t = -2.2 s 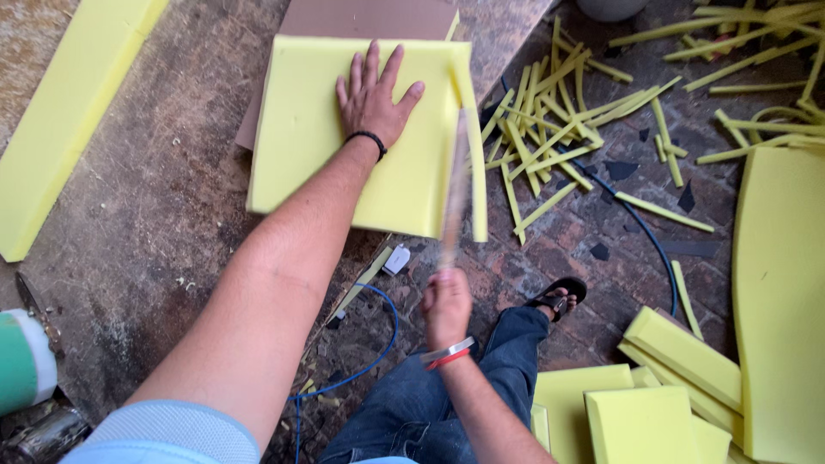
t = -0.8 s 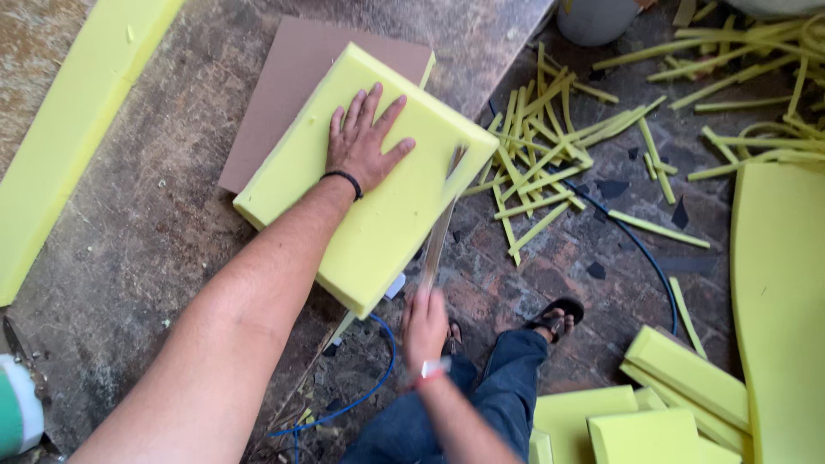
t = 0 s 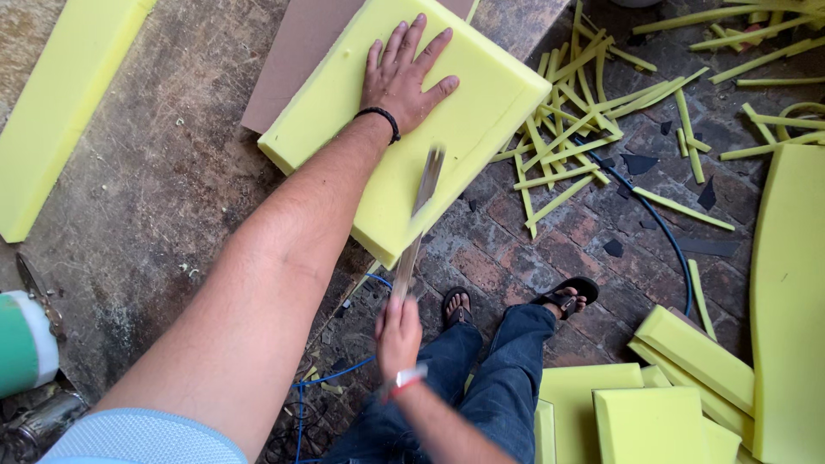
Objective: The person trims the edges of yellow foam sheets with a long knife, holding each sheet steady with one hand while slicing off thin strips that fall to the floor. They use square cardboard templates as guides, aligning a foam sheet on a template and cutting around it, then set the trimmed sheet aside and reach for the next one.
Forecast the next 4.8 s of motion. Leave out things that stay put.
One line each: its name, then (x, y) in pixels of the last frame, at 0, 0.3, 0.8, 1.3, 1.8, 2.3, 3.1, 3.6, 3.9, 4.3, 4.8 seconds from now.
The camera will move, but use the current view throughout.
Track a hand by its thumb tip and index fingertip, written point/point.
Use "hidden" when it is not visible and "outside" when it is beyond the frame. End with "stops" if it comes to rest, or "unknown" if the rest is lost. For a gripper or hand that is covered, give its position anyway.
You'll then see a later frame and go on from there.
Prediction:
long metal knife: (416, 229) (385, 283) (515, 121) outside (168, 209) outside outside (398, 423) (349, 249) outside outside
square yellow foam sheet: (402, 119) (407, 122) (396, 110) (368, 81) (323, 271) outside outside (572, 457) (572, 457) (572, 457) hidden
yellow foam sheet with brown backing: (307, 45) (307, 45) (307, 45) (307, 45) (307, 45) (307, 45) (307, 45) (307, 45) (307, 45) (307, 45) (311, 65)
left hand: (455, 81)/(445, 32) (454, 73)/(448, 25) (330, 232)/(336, 226) (343, 169)/(359, 172) (349, 367)/(353, 357) outside outside (644, 438)/(649, 418) (574, 381)/(576, 368) (457, 273)/(460, 272) (315, 164)/(290, 200)
right hand: (396, 293)/(388, 309) (383, 330)/(377, 345) (501, 235)/(494, 250) (395, 65)/(409, 85) (291, 206)/(311, 216) (445, 402)/(467, 390) (509, 404)/(529, 390) (473, 338)/(495, 331) (446, 202)/(468, 205) (414, 9)/(423, 20) outside

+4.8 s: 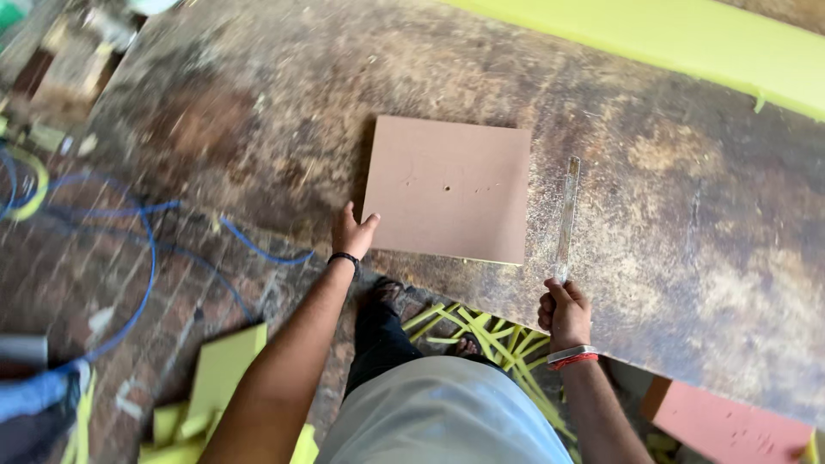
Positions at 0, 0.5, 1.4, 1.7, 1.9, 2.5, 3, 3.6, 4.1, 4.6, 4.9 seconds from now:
long metal knife: (567, 222) (608, 314) (515, 449) (503, 434) (505, 423) (508, 338) (521, 335) (526, 358) (515, 357) (509, 346) (500, 353)
yellow foam sheet with brown backing: (447, 188) (489, 212) (483, 257) (481, 255) (477, 257) (489, 263) stops
left hand: (377, 214)/(348, 200) (437, 172)/(433, 160) (467, 272)/(469, 273) (490, 310)/(488, 308) (488, 316)/(487, 315) (471, 271)/(461, 272) (463, 290)/(457, 285) (472, 332)/(465, 326) (453, 334)/(438, 340) (446, 316)/(437, 325) (448, 314)/(441, 314)
right hand: (552, 280)/(548, 284) (552, 350)/(545, 348) outside (442, 457)/(432, 457) (444, 446)/(436, 444) (461, 378)/(453, 380) (474, 372)/(465, 375) (472, 389)/(464, 391) (463, 390)/(455, 392) (459, 382)/(452, 385) (451, 389)/(444, 392)

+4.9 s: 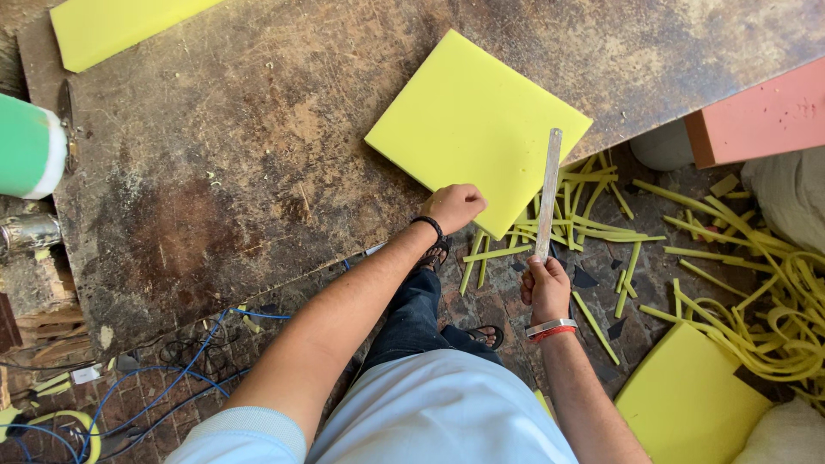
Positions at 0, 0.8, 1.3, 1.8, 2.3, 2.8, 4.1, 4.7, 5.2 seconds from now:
long metal knife: (548, 196) (583, 244) (602, 176) (582, 169) (578, 154) (516, 199) (549, 245) (556, 197) (508, 225)
yellow foam sheet with brown backing: (477, 133) (460, 144) (493, 137) (492, 136) (493, 133) (498, 135) (450, 166) (470, 164) (474, 160)
left hand: (482, 205)/(477, 211) (531, 168)/(533, 127) (547, 176)/(563, 140) (540, 172)/(556, 137) (542, 160)/(557, 133) (545, 154)/(561, 122) (492, 212)/(520, 186) (547, 160)/(560, 125) (549, 153)/(561, 120)
right hand: (534, 256)/(531, 263) (551, 300)/(538, 300) (566, 223)/(552, 225) (542, 216)/(529, 220) (529, 214)/(515, 222) (477, 255)/(463, 263) (504, 291)/(490, 294) (517, 242)/(504, 248) (478, 260)/(464, 267)

